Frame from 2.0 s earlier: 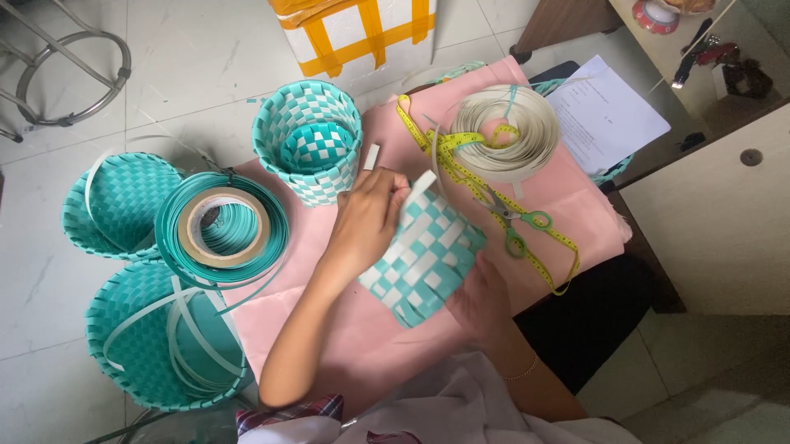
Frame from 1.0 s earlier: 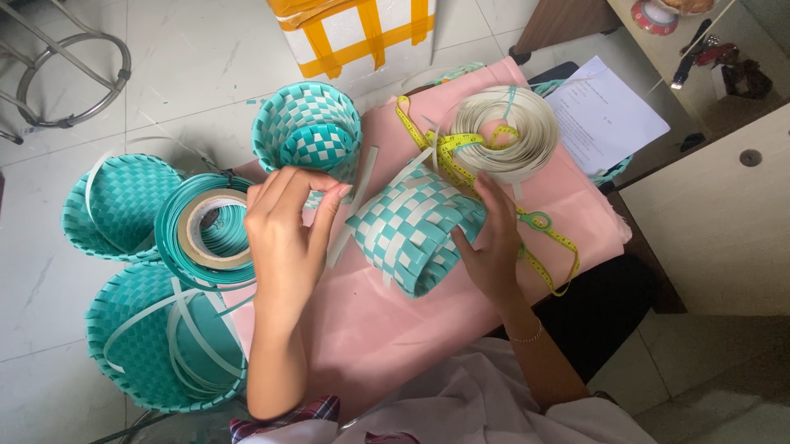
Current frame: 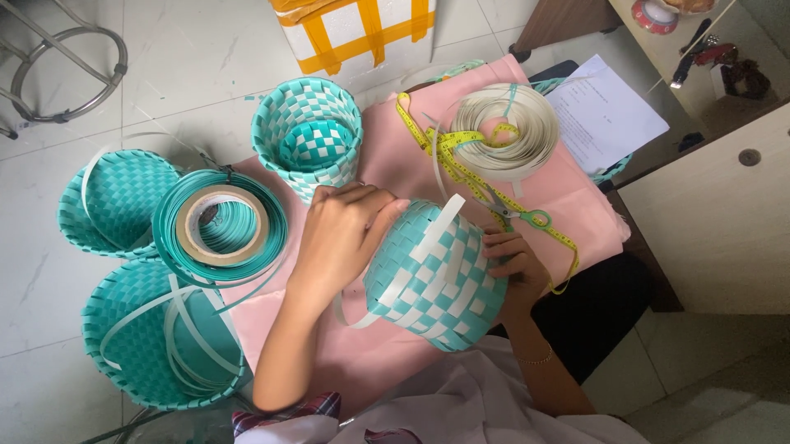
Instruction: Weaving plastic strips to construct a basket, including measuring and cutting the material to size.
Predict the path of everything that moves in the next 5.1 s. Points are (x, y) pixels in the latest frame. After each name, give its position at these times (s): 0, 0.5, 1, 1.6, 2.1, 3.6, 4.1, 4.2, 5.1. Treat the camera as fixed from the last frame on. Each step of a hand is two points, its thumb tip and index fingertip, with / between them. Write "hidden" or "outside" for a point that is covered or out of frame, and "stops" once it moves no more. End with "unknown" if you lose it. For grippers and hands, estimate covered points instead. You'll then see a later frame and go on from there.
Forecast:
teal and white checkered woven basket: (434, 274) (436, 278) (463, 289) (467, 293) (465, 299) (455, 293) stops
green-handled scissors: (510, 215) (510, 215) (510, 215) (515, 215) (541, 226) (535, 234) stops
white plastic weaving strip: (389, 296) (387, 287) (345, 263) (343, 263) (339, 257) (345, 243) stops
left hand: (406, 202)/(397, 220) (431, 216)/(423, 214) (459, 226)/(455, 232) (473, 231)/(465, 239) (487, 247)/(476, 254) (474, 236)/(468, 237) (474, 236)/(465, 236) (475, 237)/(466, 237) (469, 229)/(462, 230)
right hand: (475, 260)/(487, 274) (470, 270)/(483, 282) (542, 247)/(539, 243) (516, 240)/(534, 225) (560, 243)/(562, 235) (582, 250)/(581, 226) (585, 243)/(598, 226) (587, 244)/(587, 225) (587, 229)/(592, 228)

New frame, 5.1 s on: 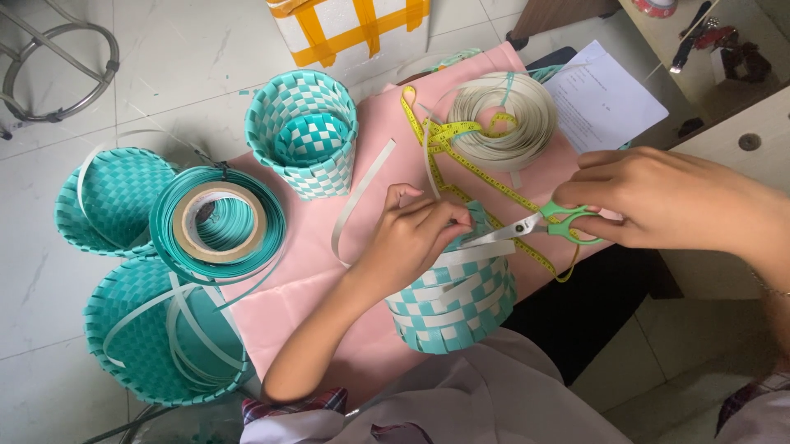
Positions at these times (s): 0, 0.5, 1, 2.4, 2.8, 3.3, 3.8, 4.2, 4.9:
teal and white checkered woven basket: (452, 285) (451, 283) (453, 280) (454, 290) (456, 288) (448, 288) (440, 286) (441, 282) (433, 276)
green-handled scissors: (533, 223) (513, 221) (505, 215) stops
white plastic weaving strip: (338, 238) (337, 237) (340, 236) (446, 271) (461, 260) (455, 254) (473, 253) (455, 246) (454, 234)
left hand: (465, 221)/(459, 222) (456, 213)/(457, 224) (460, 216)/(453, 218) (481, 249)/(477, 236) (478, 251)/(479, 236) (450, 232)/(475, 232) (468, 251)/(472, 250) (450, 243)/(453, 243) (450, 234)/(445, 232)
right hand: (585, 218)/(590, 218) (532, 236)/(533, 216) (508, 224)/(509, 223) (500, 241)/(519, 229) (521, 235)/(523, 223) (536, 223)/(529, 227) (512, 263)/(515, 228) (443, 285)/(487, 210) (440, 299)/(477, 211)

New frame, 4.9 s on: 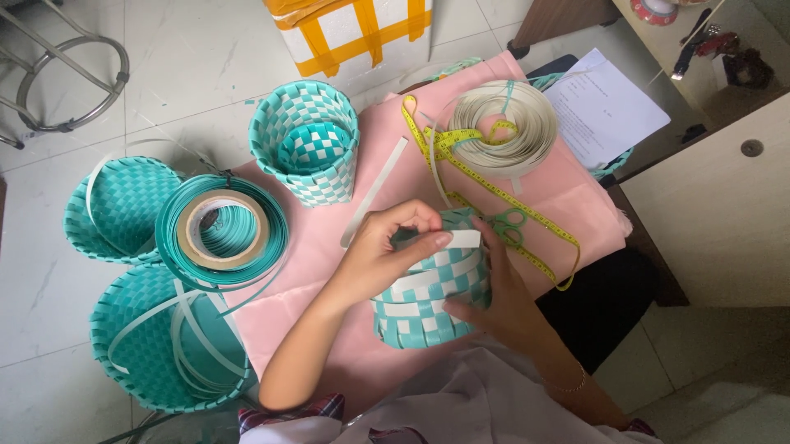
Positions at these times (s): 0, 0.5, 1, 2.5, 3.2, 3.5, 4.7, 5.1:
teal and white checkered woven basket: (432, 281) (434, 282) (442, 276) (447, 274) (450, 276) (450, 275) (436, 274) (436, 276)
white plastic weaving strip: (452, 239) (426, 245) (424, 232) (432, 244) (433, 239) (432, 239) (425, 240) (427, 244)
left hand: (448, 240)/(442, 238) (445, 247)/(441, 240) (435, 235)/(437, 228) (443, 244)/(437, 246) (448, 234)/(439, 247) (450, 236)/(442, 247) (430, 239)/(430, 246) (425, 248)/(423, 254)
right hand: (440, 304)/(476, 217) (445, 281)/(472, 217) (451, 269)/(482, 216) (450, 272)/(484, 218) (449, 269)/(485, 221) (446, 270)/(486, 220) (433, 268)/(470, 211) (457, 258)/(476, 264)

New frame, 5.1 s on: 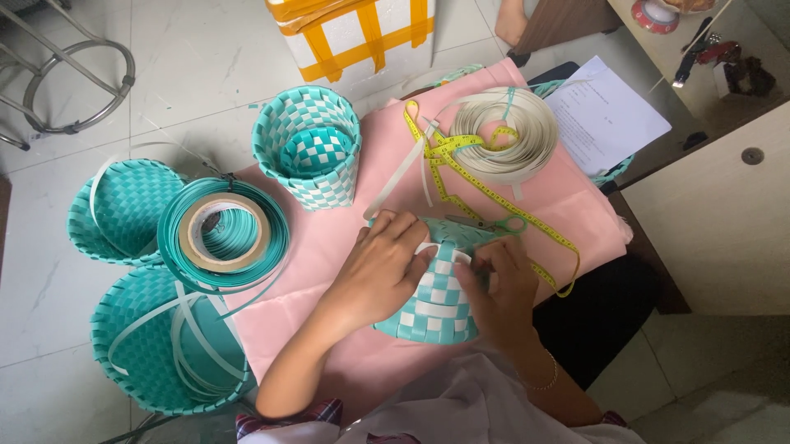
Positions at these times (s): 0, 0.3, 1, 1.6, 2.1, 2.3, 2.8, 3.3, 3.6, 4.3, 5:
teal and white checkered woven basket: (436, 281) (437, 289) (431, 286) (422, 284) (414, 297) (418, 306) (445, 257) (447, 254) (445, 254) (440, 259) (448, 245)
white plastic weaving strip: (427, 249) (437, 259) (450, 258) (448, 257) (415, 261) (428, 268) (415, 250) (404, 255) (402, 256) (415, 253) (417, 226)
left hand: (424, 253)/(423, 259) (454, 282)/(456, 232) (457, 283)/(453, 249) (441, 247)/(463, 238) (419, 249)/(419, 267) (431, 264)/(424, 273) (435, 258)/(431, 253) (435, 249)/(415, 259) (433, 253)/(411, 265) (425, 240)/(452, 206) (441, 234)/(426, 177)
right hand: (456, 263)/(475, 270) (465, 262)/(476, 294) (508, 264)/(511, 307) (454, 281)/(472, 222) (457, 270)/(457, 220) (470, 290)/(474, 218) (464, 311)/(517, 213) (454, 312)/(527, 223) (450, 313)/(522, 225) (456, 312)/(520, 221) (452, 298)/(527, 215)

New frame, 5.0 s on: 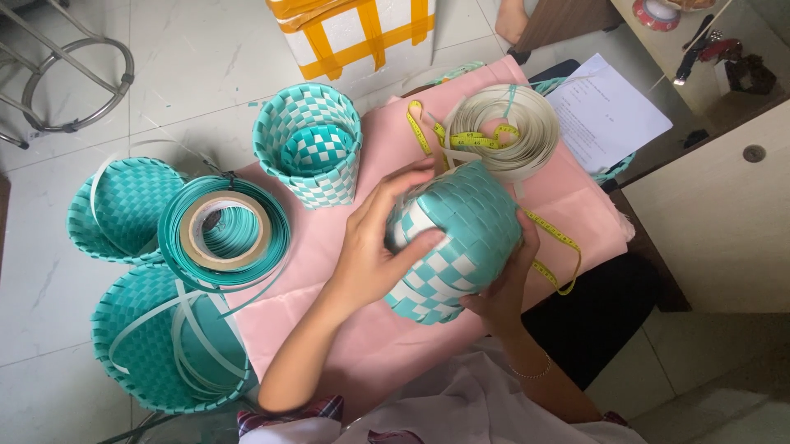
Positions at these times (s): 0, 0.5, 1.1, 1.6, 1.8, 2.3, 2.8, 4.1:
white plastic weaving strip: (420, 222) (420, 222) (420, 222) (435, 193) (438, 192) (439, 192) (436, 157) (436, 157)
left hand: (446, 230)/(431, 173) (460, 253)/(454, 184) (458, 260)/(471, 251) (461, 245)/(459, 247) (455, 242)/(454, 250) (438, 247)/(441, 250) (443, 216)/(447, 207) (462, 224)/(456, 220)
right hand: (456, 295)/(531, 212) (450, 288)/(532, 211) (469, 293)/(533, 212) (466, 283)/(533, 214) (465, 283)/(532, 213) (467, 283)/(533, 215) (452, 252)/(494, 212) (519, 246)/(517, 227)

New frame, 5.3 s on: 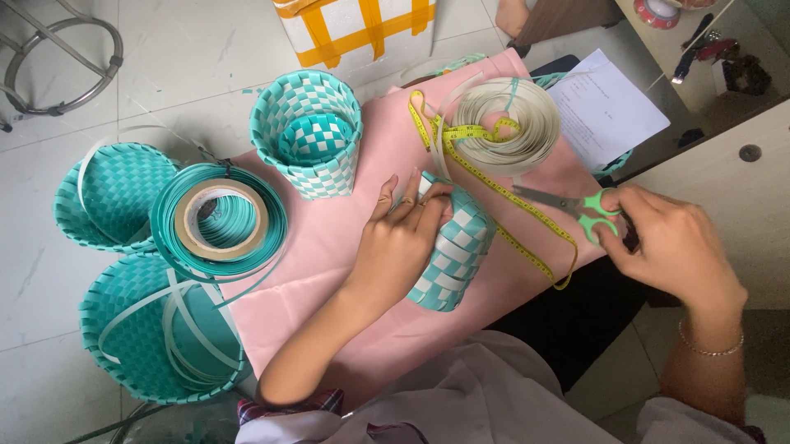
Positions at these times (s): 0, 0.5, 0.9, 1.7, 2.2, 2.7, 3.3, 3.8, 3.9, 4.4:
teal and white checkered woven basket: (447, 244) (444, 244) (443, 243) (442, 244) (444, 244) (452, 246) (458, 246) (495, 234) (490, 232) (491, 248)
green-handled scissors: (575, 206) (520, 210) (514, 214) (520, 206) (506, 220) (521, 213) (521, 213) hidden hidden hidden
left hand: (436, 207)/(436, 219) (436, 204)/(436, 216) (443, 207)/(442, 212) (428, 209)/(444, 216) (443, 209)/(438, 211) (463, 217)/(447, 200) (458, 225)/(456, 181) (398, 206)/(443, 210) (398, 206)/(448, 219) (384, 228)/(436, 236)
right hand: (605, 229)/(609, 211) (569, 229)/(571, 198) (568, 232)/(570, 209) (565, 211)/(567, 196) (519, 229)/(525, 218) (503, 244)/(515, 208) (447, 275)/(510, 228) (456, 251)/(485, 207) (456, 243)/(479, 203) (462, 228)/(458, 211)

